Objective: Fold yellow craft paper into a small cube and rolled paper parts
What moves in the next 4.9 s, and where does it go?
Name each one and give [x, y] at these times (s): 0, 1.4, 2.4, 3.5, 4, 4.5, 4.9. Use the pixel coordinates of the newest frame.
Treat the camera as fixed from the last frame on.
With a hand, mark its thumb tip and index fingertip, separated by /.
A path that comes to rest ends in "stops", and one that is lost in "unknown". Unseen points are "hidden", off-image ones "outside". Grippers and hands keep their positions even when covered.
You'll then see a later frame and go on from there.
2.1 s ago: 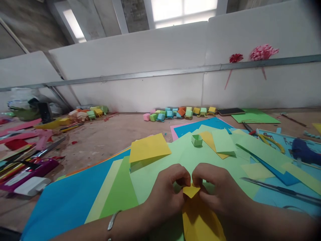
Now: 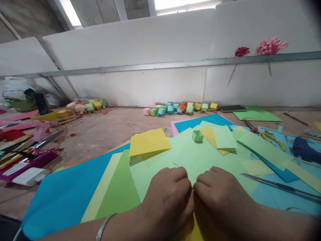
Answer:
yellow folded paper box: [196, 224] [196, 207] [194, 196] [194, 202] [197, 193] [185, 154] [188, 157]
left hand: [188, 189]/[184, 201] [193, 165]/[199, 178] [192, 173]/[200, 170] [196, 169]/[201, 180] [195, 167]/[199, 177] [196, 174]/[191, 161] [191, 169]/[190, 169]
right hand: [203, 185]/[205, 201] [193, 174]/[195, 185] [199, 170]/[188, 169] [199, 172]/[196, 176] [201, 170]/[203, 179] [189, 168]/[189, 169] [196, 170]/[197, 166]

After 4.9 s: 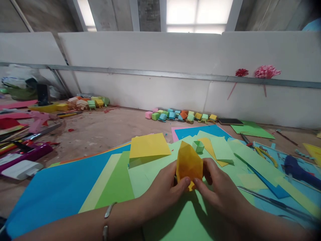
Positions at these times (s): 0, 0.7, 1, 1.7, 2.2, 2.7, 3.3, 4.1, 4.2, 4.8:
yellow folded paper box: [189, 165] [190, 169] [190, 174] [189, 174] [190, 178] [191, 176] [190, 178] [195, 176] [195, 176] [197, 178]
left hand: [192, 177]/[190, 176] [185, 180]/[189, 174] [180, 185]/[187, 181] [187, 183]/[189, 179] [183, 185]/[187, 186] [184, 179]/[191, 172] [180, 178]/[183, 175] [189, 186]/[185, 176] [189, 185]/[186, 174] [195, 191]/[189, 179]
right hand: [196, 178]/[197, 174] [198, 178]/[196, 180] [199, 183]/[198, 186] [196, 183]/[192, 182] [195, 185]/[193, 180] [199, 180]/[192, 176] [198, 178]/[197, 179] [201, 172]/[198, 175] [200, 172]/[197, 174] [200, 176]/[193, 176]

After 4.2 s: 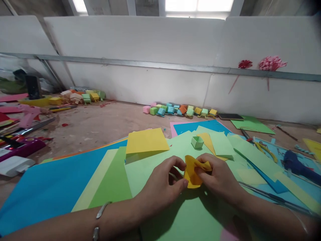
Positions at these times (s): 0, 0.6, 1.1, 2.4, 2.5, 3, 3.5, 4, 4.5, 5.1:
yellow folded paper box: [194, 171] [196, 173] [195, 184] [198, 184] [199, 184] [195, 176] [192, 175] [194, 178] [190, 184] [185, 182]
left hand: [187, 181]/[185, 170] [194, 187]/[188, 175] [185, 180]/[188, 177] [194, 170]/[195, 176] [193, 169]/[200, 179] [192, 173]/[201, 169] [189, 164]/[198, 167] [191, 164]/[199, 171] [181, 184]/[188, 177] [175, 178]/[183, 182]
right hand: [200, 168]/[196, 170] [199, 172]/[192, 171] [197, 180]/[189, 179] [205, 169]/[197, 164] [205, 169]/[198, 169] [197, 181]/[191, 166] [204, 169]/[195, 167] [199, 165]/[196, 172] [195, 174]/[193, 180] [198, 174]/[193, 179]

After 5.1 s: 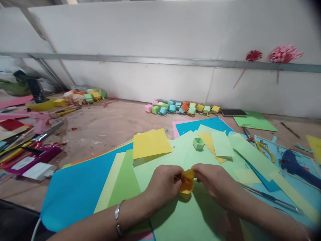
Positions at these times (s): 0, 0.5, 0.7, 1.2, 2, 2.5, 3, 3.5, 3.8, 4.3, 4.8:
left hand: [178, 180]/[185, 183] [178, 180]/[185, 182] [178, 181]/[185, 181] [178, 181]/[185, 180] [185, 184]/[183, 176] [177, 181]/[179, 180] [180, 175]/[183, 174] [175, 178]/[179, 177] [181, 181]/[181, 180] [179, 171]/[182, 175] [178, 175]/[182, 173]
right hand: [199, 177]/[194, 181] [192, 184]/[200, 192] [196, 184]/[204, 191] [191, 184]/[192, 182] [196, 183]/[197, 187] [190, 181]/[190, 185] [189, 178]/[190, 183] [193, 172]/[193, 178] [194, 174]/[193, 179] [192, 172]/[195, 179] [194, 172]/[196, 178]

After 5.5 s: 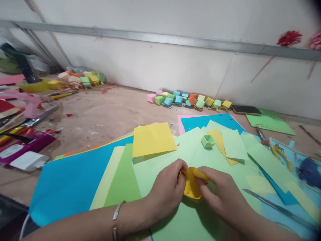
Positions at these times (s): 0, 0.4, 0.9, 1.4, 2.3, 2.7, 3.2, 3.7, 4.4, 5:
yellow folded paper box: [193, 183] [195, 184] [198, 184] [201, 180] [205, 188] [204, 186] [203, 189] [206, 195] [202, 200] [204, 197]
left hand: [183, 174]/[187, 178] [186, 179]/[189, 182] [188, 175]/[191, 177] [195, 183]/[196, 176] [200, 186]/[193, 177] [200, 184]/[196, 177] [196, 179]/[192, 177] [198, 183]/[195, 181] [200, 183]/[199, 184] [207, 191]/[221, 200]
right hand: [200, 180]/[201, 188] [197, 181]/[194, 184] [199, 176]/[195, 180] [203, 174]/[196, 171] [207, 175]/[203, 152] [205, 177]/[198, 178] [206, 179]/[206, 181] [209, 186]/[214, 194] [211, 188]/[210, 194] [216, 184]/[218, 199]

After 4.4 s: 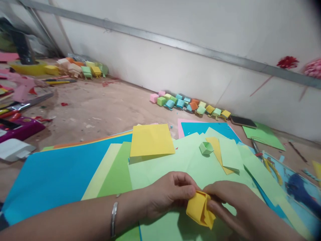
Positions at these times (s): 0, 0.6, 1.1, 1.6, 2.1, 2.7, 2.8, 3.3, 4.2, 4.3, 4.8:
yellow folded paper box: [200, 209] [202, 205] [193, 203] [187, 201] [191, 197] [197, 198] [196, 196] [196, 199] [202, 167] [207, 158] [207, 157]
left hand: [201, 191]/[196, 191] [208, 200]/[219, 209] [202, 218]/[199, 178] [185, 197]/[192, 193] [205, 224]/[199, 182] [203, 192]/[211, 195] [200, 185]/[208, 191] [200, 190]/[205, 189] [185, 167]/[199, 182] [188, 171]/[199, 185] [193, 182]/[198, 191]
right hand: [209, 197]/[207, 203] [214, 193]/[214, 208] [206, 190]/[206, 205] [196, 193]/[199, 210] [207, 194]/[199, 197] [206, 189]/[198, 194] [205, 187]/[195, 189] [205, 197]/[212, 210] [212, 171]/[208, 179] [214, 163]/[211, 170] [216, 163]/[209, 162]

